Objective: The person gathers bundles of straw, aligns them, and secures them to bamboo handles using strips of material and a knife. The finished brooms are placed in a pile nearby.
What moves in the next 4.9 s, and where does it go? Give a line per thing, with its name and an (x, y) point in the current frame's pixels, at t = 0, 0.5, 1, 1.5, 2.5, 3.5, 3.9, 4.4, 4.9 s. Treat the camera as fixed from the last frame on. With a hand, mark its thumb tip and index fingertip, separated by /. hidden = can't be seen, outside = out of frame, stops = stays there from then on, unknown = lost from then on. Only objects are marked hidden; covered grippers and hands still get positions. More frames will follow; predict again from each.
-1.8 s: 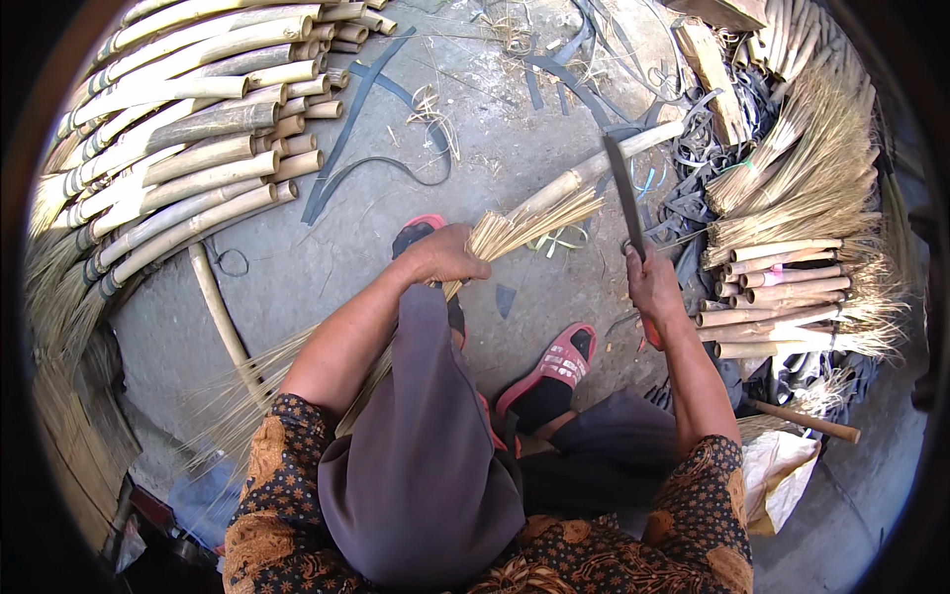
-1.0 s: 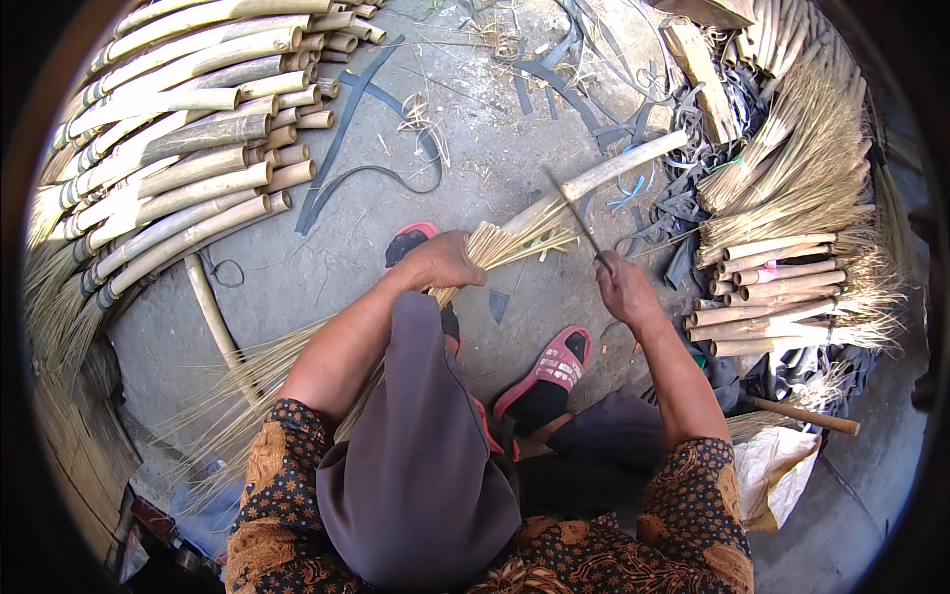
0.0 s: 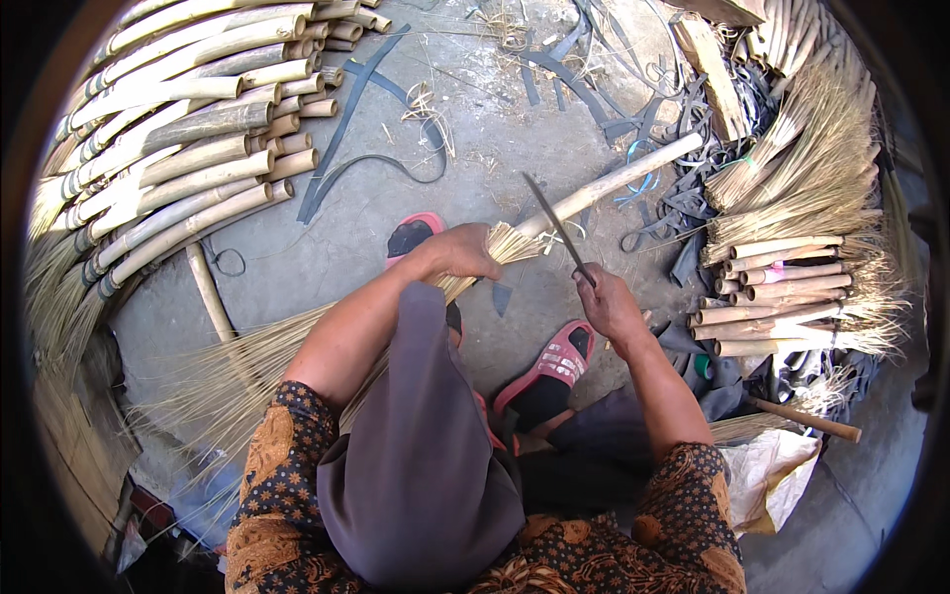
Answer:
straw broom with bamboo handle: (497, 244) (494, 241) (491, 247) (493, 248) (480, 245) stops
large knife with orange handle: (572, 249) (560, 260) (528, 268) (533, 263) (580, 233) stops
left hand: (497, 277)/(497, 258) (485, 270)/(472, 249) (487, 276)/(480, 255) (492, 281)/(494, 266) (490, 271)/(483, 253) (488, 274)/(473, 246) (478, 271)/(461, 252) (478, 264)/(458, 247) (487, 270)/(462, 254)
right hand: (579, 282)/(582, 280) (555, 283)/(558, 286) (539, 291)/(543, 290) (542, 284)/(546, 286) (517, 241)/(518, 242) (492, 239)/(480, 226) (485, 231)/(470, 211) (489, 230)/(486, 224) (492, 237)/(488, 230)

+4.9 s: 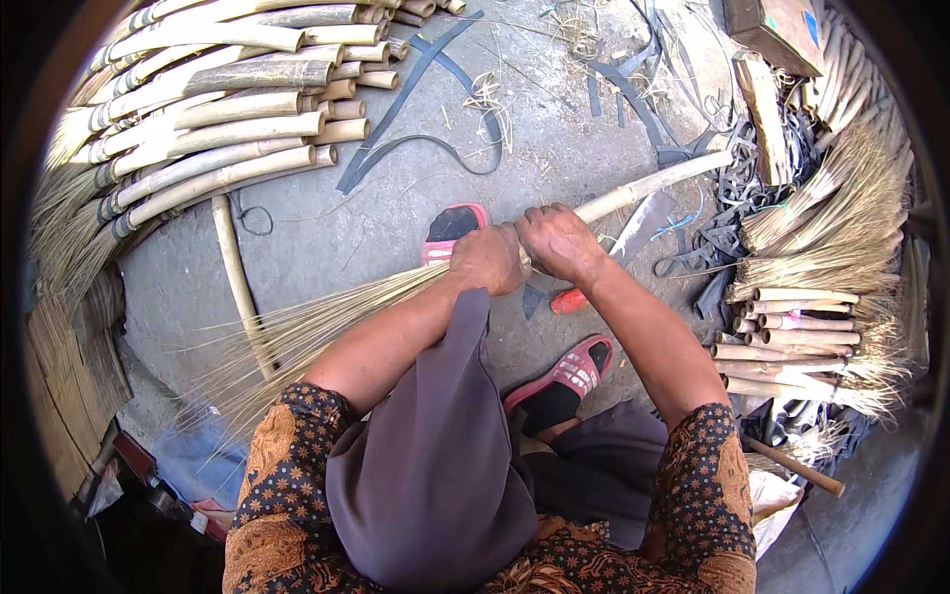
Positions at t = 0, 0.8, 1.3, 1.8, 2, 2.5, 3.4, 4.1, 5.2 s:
straw broom with bamboo handle: (514, 248) (505, 246) (504, 245) (511, 234) (509, 233) (499, 234) (514, 228) (515, 231) (520, 286)
dark rubber strip: hidden hidden hidden (676, 269) (676, 269) (665, 267) (546, 252) (525, 240) (521, 286)
left hand: (523, 271)/(500, 250) (511, 267)/(497, 236) (510, 263)/(494, 238) (507, 259)/(491, 243) (504, 259)/(489, 243) (497, 257)/(480, 235) (498, 246)/(494, 233) (500, 244)/(493, 212) (520, 319)/(523, 309)
right hand: (533, 240)/(531, 232) (524, 231)/(526, 225) (520, 231)/(518, 223) (608, 226)/(627, 197) (634, 256)/(639, 241) (667, 265)/(669, 258) (564, 253)/(556, 258) (557, 247)/(545, 267) (530, 269)/(535, 260)

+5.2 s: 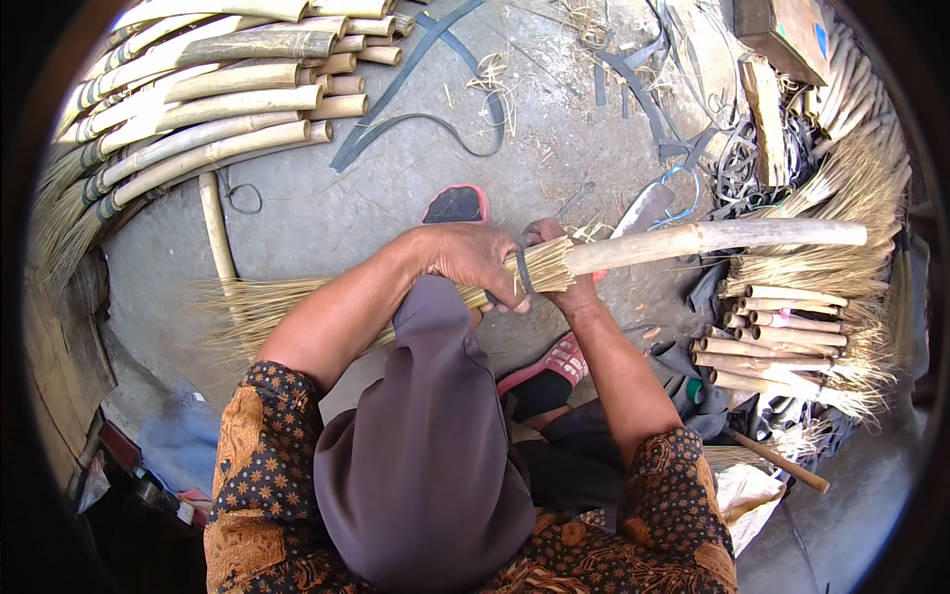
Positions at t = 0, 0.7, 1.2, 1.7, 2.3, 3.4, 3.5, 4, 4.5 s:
straw broom with bamboo handle: (520, 272) (517, 227) (512, 229) (526, 243) (514, 225) (530, 226) (520, 224) (519, 212) (522, 215)
dark rubber strip: (522, 272) (524, 212) (518, 221) (542, 249) (541, 236) (545, 222) (543, 219) (536, 207) (539, 206)
dark rubber strip: hidden hidden hidden (524, 264) (516, 227) (530, 227) (525, 239) (522, 220) (525, 236)
left hand: (520, 306)/(521, 295) (507, 244)/(500, 225) (509, 238)/(506, 208) (544, 252)/(524, 247) (492, 241)/(492, 220) (516, 263)/(514, 257) (516, 307)/(515, 305) (510, 240)/(502, 192) (534, 211)/(532, 191)
right hand: (527, 254)/(533, 246) (520, 183)/(521, 210) (527, 224)/(526, 245) (551, 255)/(541, 270) (548, 247)/(539, 257) (547, 221)/(545, 245) (545, 214)/(544, 240) (541, 207)/(532, 226) (544, 210)/(542, 232)

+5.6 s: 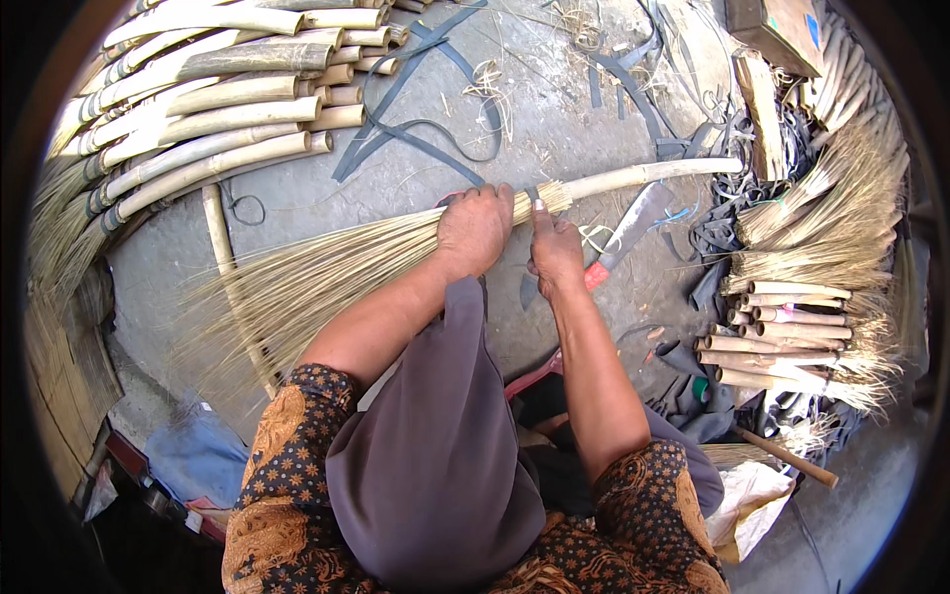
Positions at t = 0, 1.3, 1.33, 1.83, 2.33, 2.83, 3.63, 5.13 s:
straw broom with bamboo handle: (517, 208) (540, 240) (541, 249) (516, 226) (515, 219) (512, 221) (518, 219) (533, 233)
dark rubber strip: (533, 200) (553, 248) (554, 246) (527, 217) (526, 215) (526, 216) (529, 217) (543, 231)
left hand: (503, 228)/(496, 196) (539, 246)/(532, 240) (540, 250)/(535, 250) (524, 243)/(509, 226) (525, 240)/(502, 220) (527, 230)/(497, 212) (525, 240)/(505, 215) (520, 260)/(518, 220)
right hand: (535, 204)/(535, 228) (563, 280)/(559, 289) (560, 272)/(557, 278) (549, 217)/(536, 187) (538, 222)/(544, 223) (525, 246)/(536, 248) (540, 245)/(551, 236) (564, 231)/(563, 217)

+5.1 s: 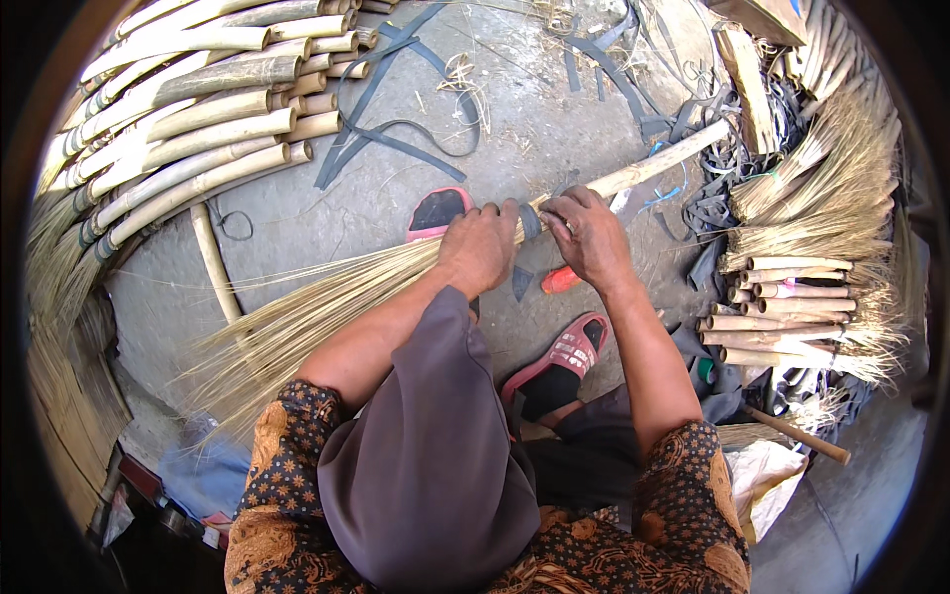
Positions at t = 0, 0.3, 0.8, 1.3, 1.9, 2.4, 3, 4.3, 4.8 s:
straw broom with bamboo handle: (520, 224) (519, 225) (514, 220) (508, 211) (511, 214) (507, 211) (502, 214) (502, 215) (494, 212)
large knife with orange handle: (612, 215) (612, 215) (612, 215) (627, 265) (576, 315) (586, 376) (597, 275) (609, 279) (562, 287)
dark rubber strip: (530, 221) (530, 222) (523, 218) (515, 210) (521, 213) (518, 207) (513, 211) (511, 212) (502, 209)
left hand: (509, 253)/(504, 212) (510, 252)/(505, 216) (505, 245)/(499, 209) (505, 235)/(488, 207) (493, 220)/(494, 203) (489, 222)/(484, 202) (480, 224)/(477, 211) (492, 231)/(482, 204) (492, 228)/(478, 200)
right hand: (551, 219)/(548, 205) (555, 215)/(552, 209) (625, 210)/(639, 208) (597, 272)/(595, 274) (594, 288)/(604, 287) (597, 289)/(599, 283) (576, 276)/(580, 287) (583, 271)/(587, 283) (566, 280)/(573, 286)

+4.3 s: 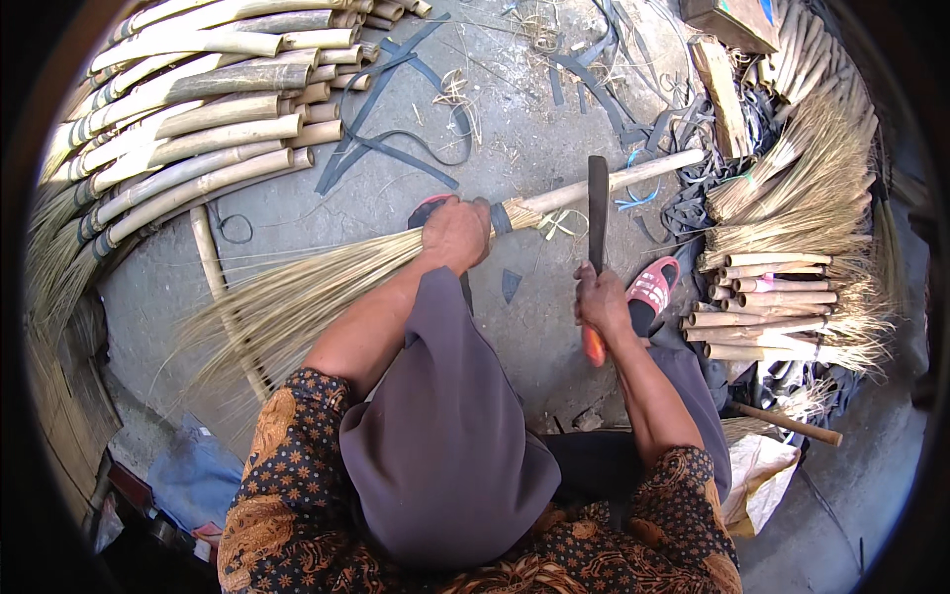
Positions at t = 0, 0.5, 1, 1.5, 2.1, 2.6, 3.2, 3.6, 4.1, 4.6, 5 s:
large knife with orange handle: (595, 255) (553, 262) (586, 256) (561, 259) (552, 267) (569, 264) (533, 275) (550, 269) (541, 277) (566, 271) (539, 281)
right hand: (569, 271)/(573, 284) (553, 280)/(560, 286) (563, 279)/(567, 288) (568, 276)/(577, 284) (554, 286)/(561, 292) (567, 275)/(565, 290) (541, 287)/(546, 296) (547, 291)/(552, 295) (538, 295)/(545, 300) (546, 292)/(551, 296) (537, 298)/(542, 299)

